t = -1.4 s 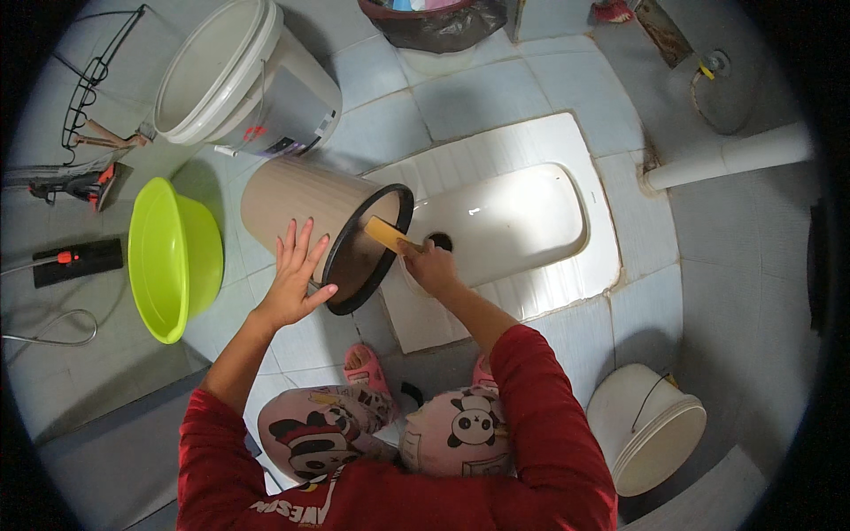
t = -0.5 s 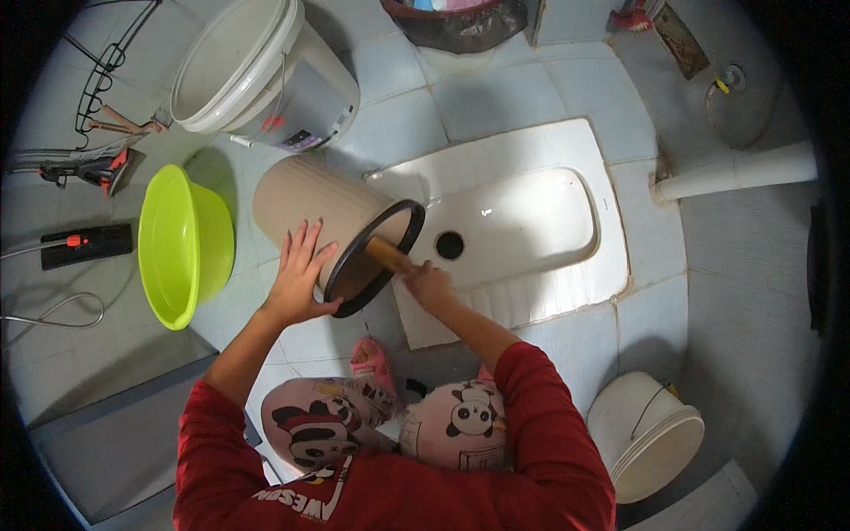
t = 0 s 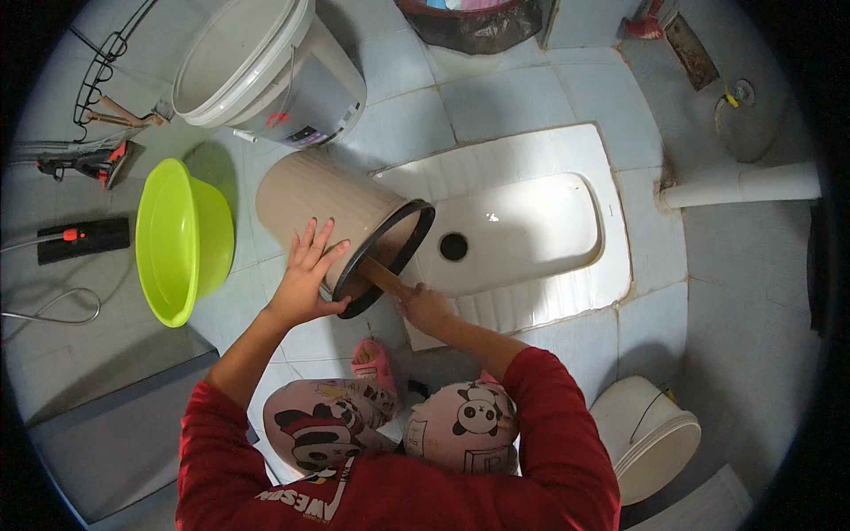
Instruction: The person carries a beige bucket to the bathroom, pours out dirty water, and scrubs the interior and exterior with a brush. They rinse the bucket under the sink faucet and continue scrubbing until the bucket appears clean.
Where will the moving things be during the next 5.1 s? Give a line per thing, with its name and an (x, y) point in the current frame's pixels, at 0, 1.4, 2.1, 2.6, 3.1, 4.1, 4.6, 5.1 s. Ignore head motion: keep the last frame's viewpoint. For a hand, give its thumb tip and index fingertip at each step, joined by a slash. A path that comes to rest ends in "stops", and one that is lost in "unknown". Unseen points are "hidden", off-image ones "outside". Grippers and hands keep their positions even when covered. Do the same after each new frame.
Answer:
beige plastic bucket: (340, 226) (335, 229) (350, 229) (351, 228) (352, 231) (363, 240) (356, 238) (348, 251)
wooden scrub brush with pink bristles: (385, 279) (409, 256) (427, 237) (419, 257) (437, 258) (602, 281) (623, 293) (416, 245)
black plastic rim ring: (382, 259) (382, 263) (409, 254) (445, 237) (443, 244) (615, 286) (598, 279) (599, 278)
left hand: (341, 297)/(347, 244) (341, 305)/(344, 255) (370, 304)/(369, 241) (383, 293)/(376, 224) (376, 302)/(370, 233) (357, 301)/(362, 232) (353, 298)/(359, 226) (336, 305)/(354, 226)
right hand: (412, 293)/(410, 276) (419, 289)/(413, 272) (441, 264)/(432, 239) (434, 287)/(431, 251) (458, 301)/(449, 266) (597, 311)/(610, 285) (608, 313)/(624, 299) (431, 275)/(429, 256)

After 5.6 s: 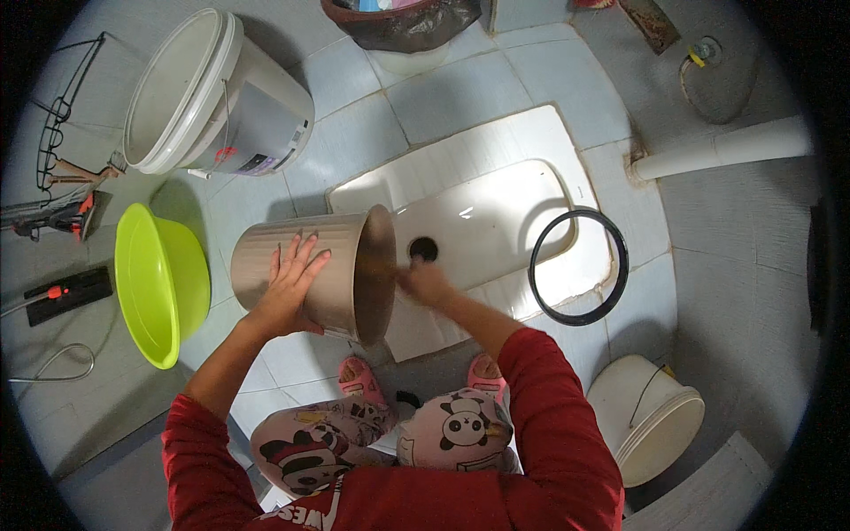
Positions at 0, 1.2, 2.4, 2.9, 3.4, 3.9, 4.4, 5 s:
beige plastic bucket: (317, 272) (319, 276) (309, 288) (305, 282) (306, 297) (314, 289) (323, 295) (311, 303)
wooden scrub brush with pink bristles: (386, 269) (391, 262) (371, 299) (354, 272) (322, 247) (335, 271) (326, 263) (315, 254)
left hand: (316, 331)/(327, 254) (321, 338)/(326, 264) (295, 341)/(298, 273) (284, 347)/(245, 281) (292, 350)/(256, 304) (274, 345)/(246, 292) (332, 315)/(304, 252) (252, 314)/(256, 253)
right hand: (399, 288)/(392, 275) (394, 259)/(382, 274) (402, 308)/(384, 292) (386, 293)/(377, 262) (364, 264)/(343, 230) (355, 281)/(355, 273) (309, 303)/(295, 282) (345, 269)/(338, 256)

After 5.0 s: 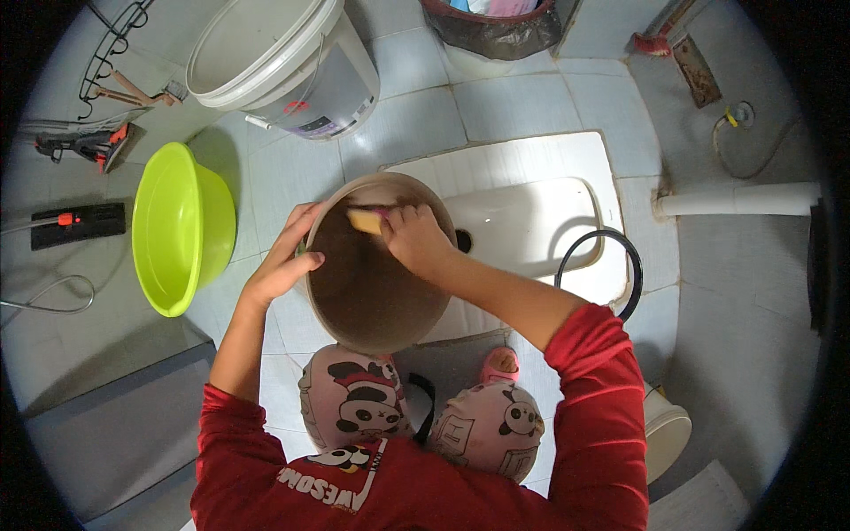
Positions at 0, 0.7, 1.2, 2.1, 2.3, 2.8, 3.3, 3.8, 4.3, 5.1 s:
beige plastic bucket: (379, 263) (363, 263) (347, 265) (338, 260) (346, 263) (343, 260) (316, 276) (307, 273) (326, 260) (286, 251)
wooden scrub brush with pink bristles: (375, 222) (363, 260) (326, 246) (319, 287) (353, 245) (350, 228) (332, 227) (318, 244) (321, 244) (325, 244)
left hand: (316, 263)/(330, 205) (295, 276)/(309, 218) (274, 287)/(280, 232) (271, 282)/(284, 232) (275, 282)/(289, 231) (276, 304)/(264, 261) (246, 295)/(244, 292) (268, 329)/(256, 314) (296, 342)/(278, 301) (295, 334)/(321, 319)
right hand: (401, 242)/(397, 228) (369, 291)/(370, 284) (347, 269)/(341, 243) (328, 294)/(322, 278) (357, 282)/(354, 263) (352, 256)/(360, 235) (340, 246)/(343, 233) (322, 261)/(334, 255) (332, 274)/(340, 267) (340, 252)/(344, 248)

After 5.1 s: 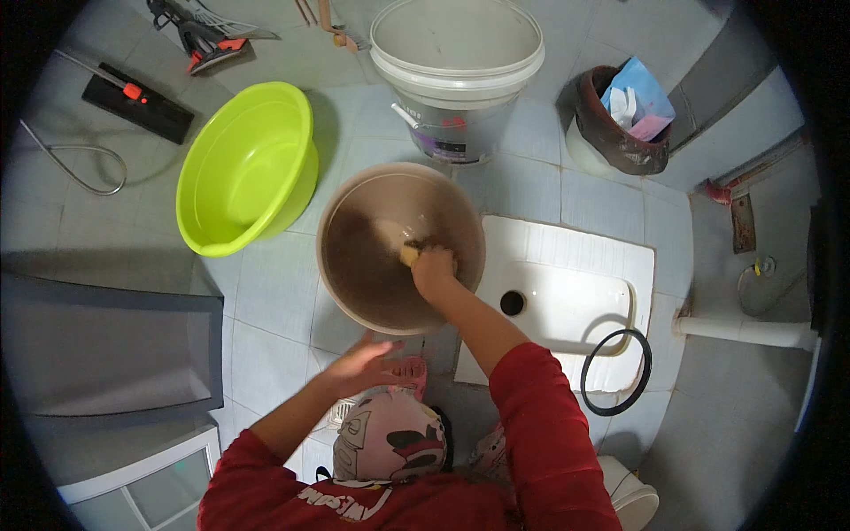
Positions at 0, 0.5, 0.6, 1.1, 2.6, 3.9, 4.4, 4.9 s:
beige plastic bucket: (401, 248) (400, 277) (395, 281) (398, 301) (423, 310) (415, 289) (366, 244) (391, 270)
wooden scrub brush with pink bristles: (413, 256) (417, 261) (426, 255) (420, 272) (407, 267) (398, 278) (368, 246) (368, 246)
left hand: (385, 333)/(401, 327) (365, 340)/(374, 333) (371, 347)/(380, 336) (373, 362)/(377, 355) (382, 367)/(384, 354) (378, 349)/(382, 345) (348, 317)/(361, 299) (371, 341)/(383, 331)
right hand: (426, 270)/(428, 267) (404, 286)/(407, 279) (405, 288)/(408, 281) (411, 305)/(418, 304) (412, 265)/(430, 250) (394, 303)/(398, 285) (365, 258)/(373, 254) (356, 245)/(351, 255)

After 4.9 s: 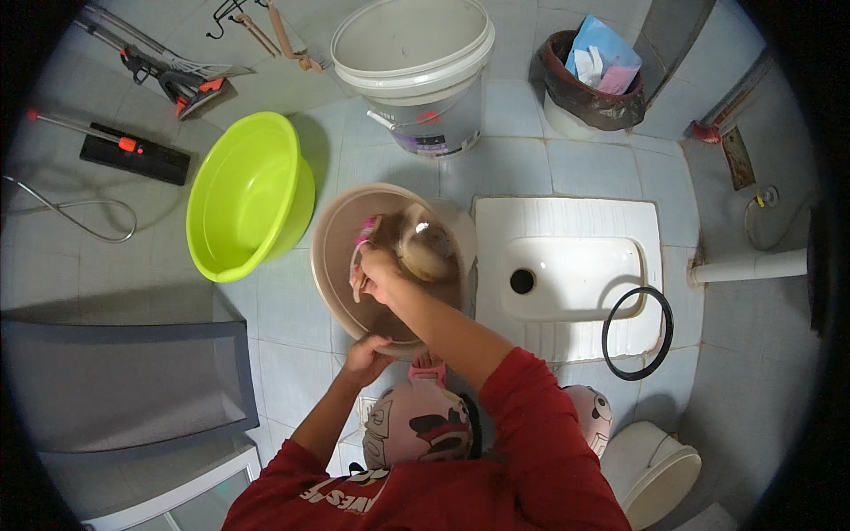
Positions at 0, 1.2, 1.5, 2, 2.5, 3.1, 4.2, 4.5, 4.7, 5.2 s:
beige plastic bucket: (392, 267) (379, 274) (407, 291) (426, 263) (398, 248) (409, 249) (430, 240) (436, 240) stops
wooden scrub brush with pink bristles: (365, 247) (379, 302) (391, 316) (409, 283) (429, 247) (437, 297) (461, 294) (476, 282) (462, 288) (495, 263)
left hand: (382, 336)/(394, 326) (292, 274)/(299, 262) (354, 305)/(361, 263) (387, 276)/(382, 233) (354, 297)/(345, 275) (396, 320)/(390, 304) (420, 312)/(392, 282) (422, 316)/(394, 287) (424, 310)/(401, 281) (429, 309)/(408, 279)
right hand: (354, 248)/(351, 258) (387, 310)/(397, 314) (395, 315)/(392, 307) (388, 293)/(385, 280) (434, 267)/(439, 241) (434, 310)/(428, 297) (474, 306)/(466, 290) (485, 307)/(473, 284) (484, 311)/(470, 290) (501, 295)/(490, 271)

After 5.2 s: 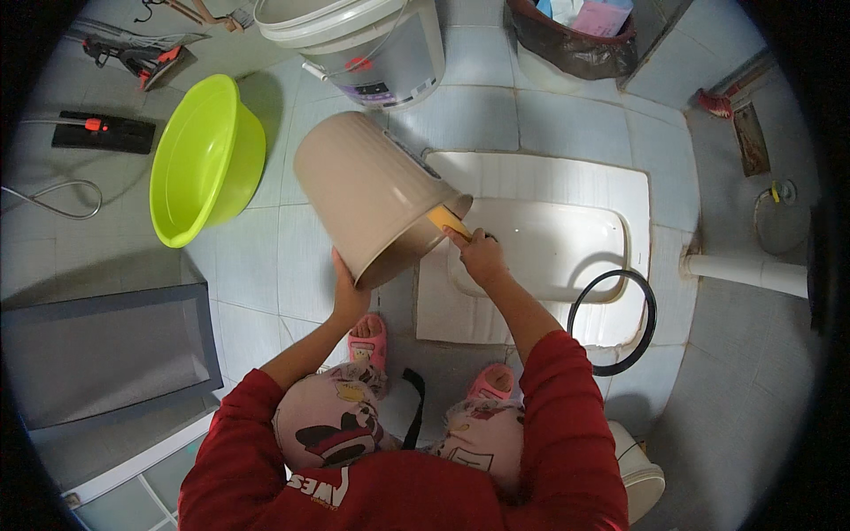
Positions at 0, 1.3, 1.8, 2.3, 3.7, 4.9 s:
beige plastic bucket: (377, 198) (379, 202) (387, 199) (397, 204) (372, 181) (359, 220)
wooden scrub brush with pink bristles: (452, 224) (419, 277) (464, 216) (436, 250) (534, 161) (367, 228)
left hand: (366, 272)/(342, 239) (366, 281)/(347, 250) (378, 273)/(346, 231) (379, 284)/(344, 239) (311, 259)/(335, 248) (351, 303)/(363, 287)
right hand: (456, 261)/(445, 233) (440, 295)/(436, 278) (467, 242)/(461, 229) (444, 268)/(439, 247) (549, 200)/(542, 152) (375, 266)/(383, 246)

